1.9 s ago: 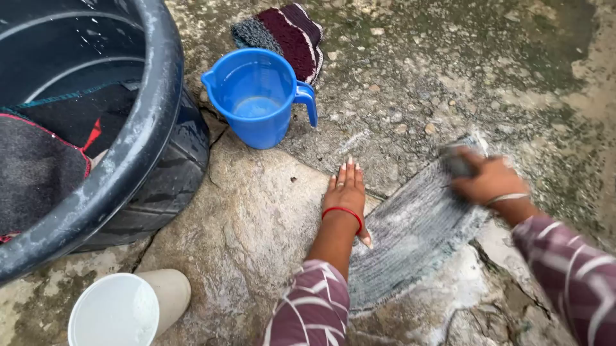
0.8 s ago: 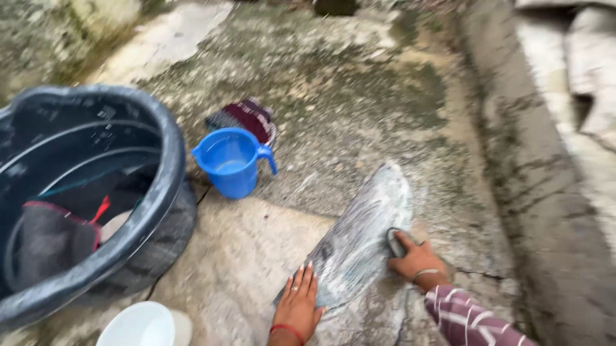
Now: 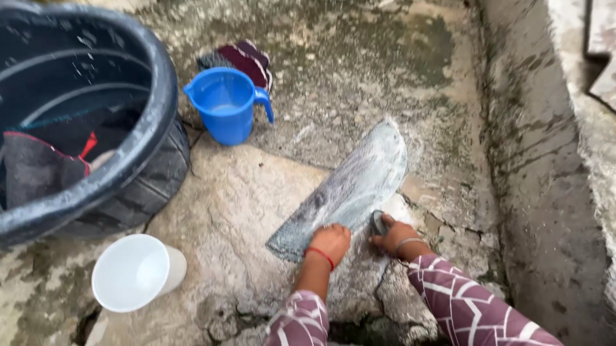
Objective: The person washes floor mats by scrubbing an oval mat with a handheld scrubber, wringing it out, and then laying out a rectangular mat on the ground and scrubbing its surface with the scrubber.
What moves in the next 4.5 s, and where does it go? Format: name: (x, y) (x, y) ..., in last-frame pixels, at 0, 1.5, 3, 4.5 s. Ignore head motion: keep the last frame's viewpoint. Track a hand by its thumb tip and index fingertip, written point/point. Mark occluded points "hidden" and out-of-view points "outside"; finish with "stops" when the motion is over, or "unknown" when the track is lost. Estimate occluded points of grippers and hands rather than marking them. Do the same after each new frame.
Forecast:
oval teal and gray mat: (346, 190) (328, 187) (332, 173) (324, 158)
gray handheld scrub brush: (379, 224) (367, 122) (375, 106) (332, 141)
left hand: (341, 237)/(339, 233) (293, 133)/(277, 103) (312, 131)/(286, 125) (309, 187)/(286, 158)
right hand: (373, 241)/(385, 215) (375, 155)/(362, 109) (380, 126)/(361, 89) (333, 159)/(320, 141)

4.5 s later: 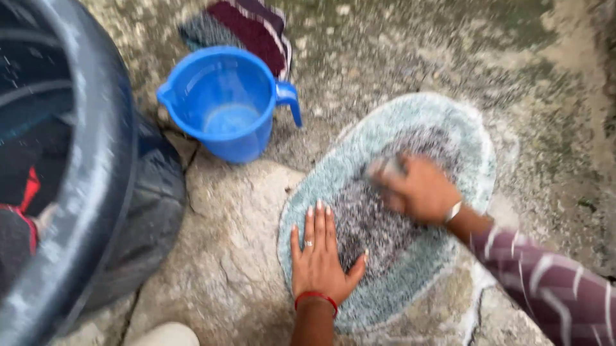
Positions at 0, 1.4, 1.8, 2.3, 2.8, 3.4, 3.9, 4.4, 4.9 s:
gray handheld scrub brush: (387, 173) (392, 235) (443, 177) (424, 140) (409, 112) (349, 128) (406, 116) (457, 140) (426, 237)
left hand: (363, 254)/(324, 210) (348, 239)/(324, 203) (345, 244)/(324, 209) (345, 241)/(324, 206) (346, 238)/(324, 203) (344, 237)/(323, 202) (343, 239)/(322, 203) stops
right hand: (388, 199)/(370, 174) (388, 254)/(393, 218) (430, 187)/(441, 169) (411, 145)/(435, 124) (393, 124)/(407, 100) (344, 141)/(353, 122) (401, 123)/(406, 101) (452, 141)/(492, 128) (404, 258)/(414, 217)

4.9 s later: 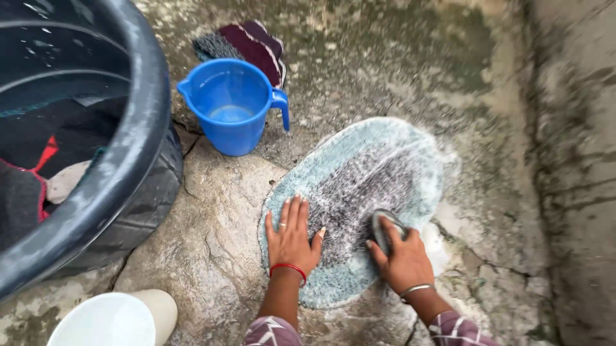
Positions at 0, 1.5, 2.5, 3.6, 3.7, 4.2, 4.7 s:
oval teal and gray mat: (353, 207) (379, 204) (359, 219) (446, 72) (433, 77) (417, 16) outside
gray handheld scrub brush: (387, 231) (476, 286) stops
left hand: (319, 231)/(304, 198) (336, 237)/(320, 208) (364, 202)/(353, 190) (506, 90)/(447, 59) (493, 99)/(441, 64) (459, 32)/(442, 8) (527, 3)/outside
right hand: (368, 248)/(379, 216) (399, 180)/(382, 163) (361, 229)/(334, 131) outside (439, 3)/outside (474, 36)/outside (418, 91)/(399, 61)

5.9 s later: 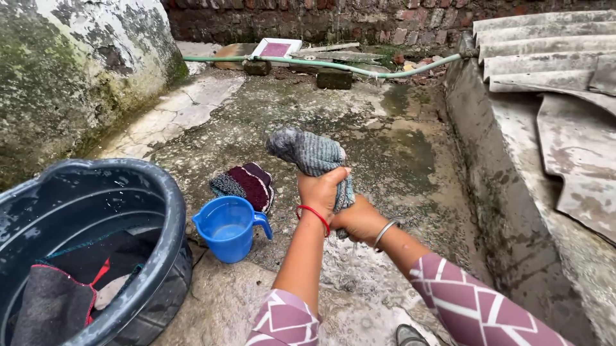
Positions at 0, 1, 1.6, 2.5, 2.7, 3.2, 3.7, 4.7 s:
oval teal and gray mat: (320, 163) (315, 218) (311, 287) (357, 255) (332, 267) (350, 204) (327, 276) (340, 262)
blue plastic jug: (227, 229) (227, 229) (227, 229) (227, 229) (227, 229) (227, 229) (227, 229) (261, 213)
left hand: (346, 169)/(337, 161) (341, 221)/(301, 224) (285, 269)/(290, 285) (332, 277)/(319, 264) (314, 258)/(301, 253) (321, 246)/(313, 236) (289, 272)/(283, 276) (263, 235)/(238, 225)
right hand: (330, 223)/(334, 218) (323, 256)/(329, 239) (321, 264)/(321, 256) (361, 220)/(328, 208) (373, 211)/(354, 198) (385, 167)/(376, 166) (367, 272)/(360, 265) (315, 243)/(304, 252)

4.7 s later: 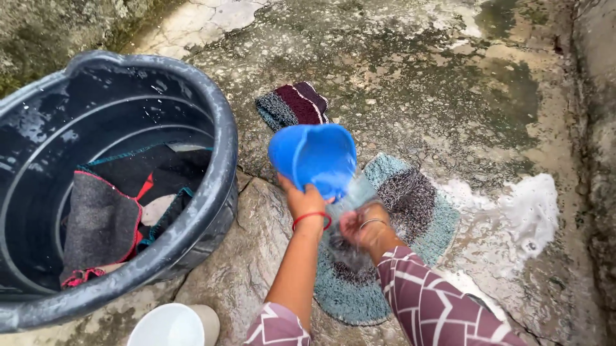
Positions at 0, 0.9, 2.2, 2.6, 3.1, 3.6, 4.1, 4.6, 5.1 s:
oval teal and gray mat: (390, 226) (374, 241) (368, 242) (366, 244) (369, 238) (373, 239) (369, 247) (355, 260) (369, 250)
gray handheld scrub brush: (478, 304) (478, 304) (446, 281) (423, 258) (416, 190) (407, 197) (353, 222) (342, 224) (310, 234)
blue plastic jug: (313, 161) (287, 158) stops
left hand: (311, 186)/(281, 168) (356, 261)/(348, 233) (344, 284)/(327, 258) (345, 276)/(328, 253) (358, 261)/(351, 232) (364, 258)/(353, 230) (361, 280)/(331, 235) (347, 295)/(301, 254) (348, 297)/(301, 257)
right hand: (362, 200)/(348, 207) (419, 239)/(438, 215) (430, 291)/(448, 275) (409, 267)/(432, 236) (401, 193)/(415, 175) (393, 190)/(410, 173) (346, 227)/(360, 202) (358, 231)/(360, 227) (323, 229)/(331, 220)

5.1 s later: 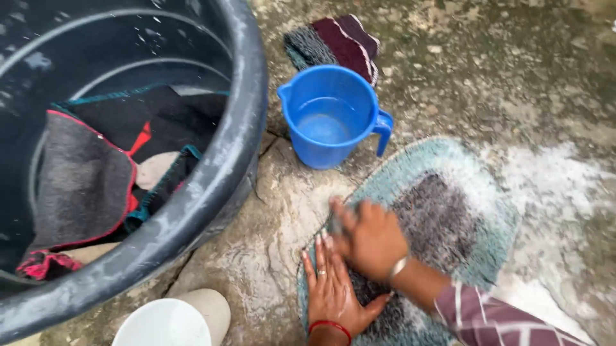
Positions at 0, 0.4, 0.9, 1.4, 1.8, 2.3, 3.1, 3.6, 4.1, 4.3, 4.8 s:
oval teal and gray mat: (414, 240) (412, 245) (411, 248) (409, 247) (407, 251) (421, 253) (480, 199) (471, 192) (472, 190) (482, 185) (480, 184)
gray handheld scrub brush: (346, 219) (353, 205) (370, 244) (397, 272) (482, 229) (507, 231) (437, 239) (477, 241) (519, 205) (430, 214) (419, 210)
left hand: (385, 298)/(329, 242) (385, 301)/(326, 244) (382, 302)/(329, 240) (386, 293)/(337, 232) (393, 282)/(342, 233) (357, 231)/(345, 216) (444, 287)/(397, 219) (439, 284)/(395, 212) (438, 289)/(394, 213) (439, 278)/(392, 207) (422, 253)/(380, 183)
right hand: (357, 209)/(368, 199) (345, 217)/(353, 186) (361, 258)/(363, 217) (392, 279)/(390, 244) (468, 203)/(504, 199) (493, 193)/(486, 212) (431, 248)/(436, 207) (465, 253)/(476, 214) (497, 203)/(513, 179) (448, 203)/(462, 189) (413, 216)/(420, 186)

